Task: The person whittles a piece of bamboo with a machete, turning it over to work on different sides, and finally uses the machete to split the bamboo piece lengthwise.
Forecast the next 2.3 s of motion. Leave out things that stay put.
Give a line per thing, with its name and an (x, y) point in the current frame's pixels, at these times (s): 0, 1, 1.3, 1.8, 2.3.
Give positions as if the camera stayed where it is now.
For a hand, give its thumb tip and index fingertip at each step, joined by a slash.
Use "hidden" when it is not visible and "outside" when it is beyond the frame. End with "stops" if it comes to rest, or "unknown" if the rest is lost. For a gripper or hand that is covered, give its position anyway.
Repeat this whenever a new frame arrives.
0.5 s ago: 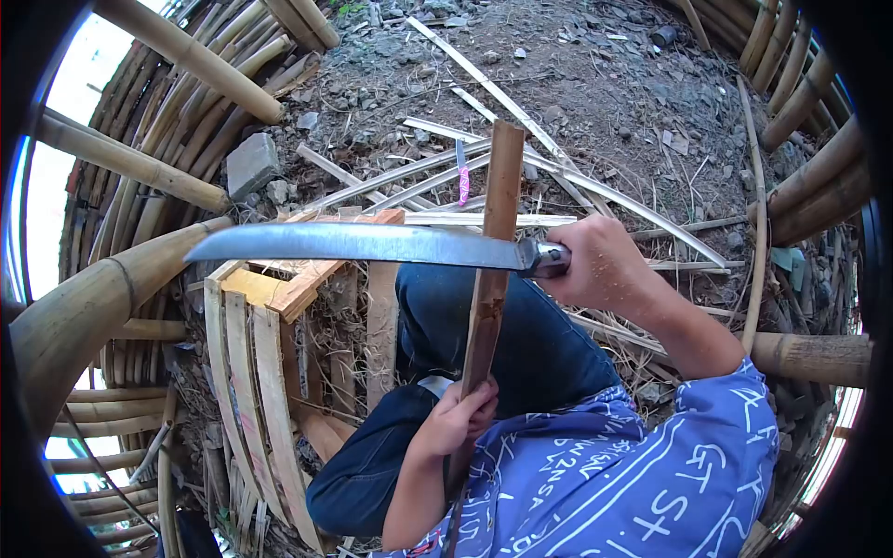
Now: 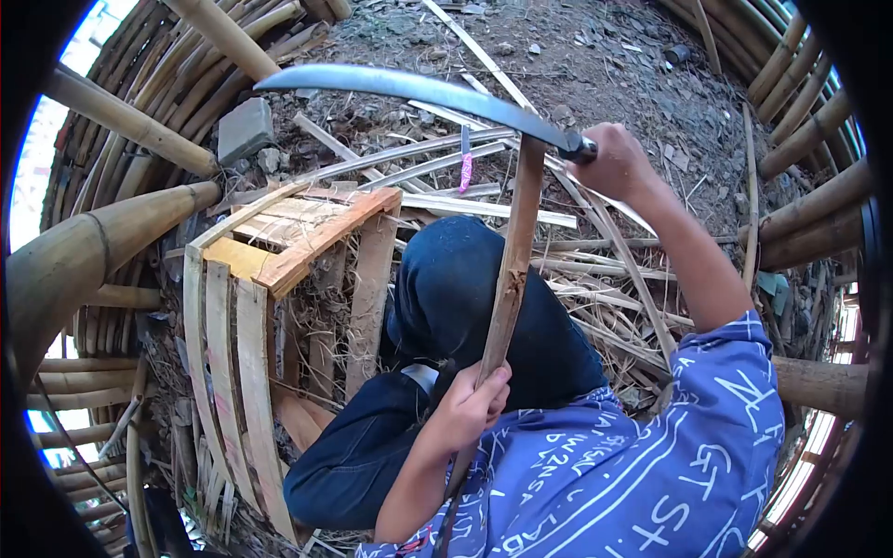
steel machete: (433, 92) (419, 196) (400, 235) (459, 85) (547, 105)
brown bamboo piece: (508, 304) (506, 284) (504, 291) (506, 300) (497, 289)
left hand: (510, 362)/(504, 379) (505, 345)/(495, 376) (506, 345)/(498, 376) (508, 352)/(496, 379) (486, 356)/(497, 385)
right hand: (574, 154)/(582, 160) (589, 267)/(599, 265) (568, 257)/(577, 249) (589, 176)/(597, 177) (586, 229)/(593, 237)

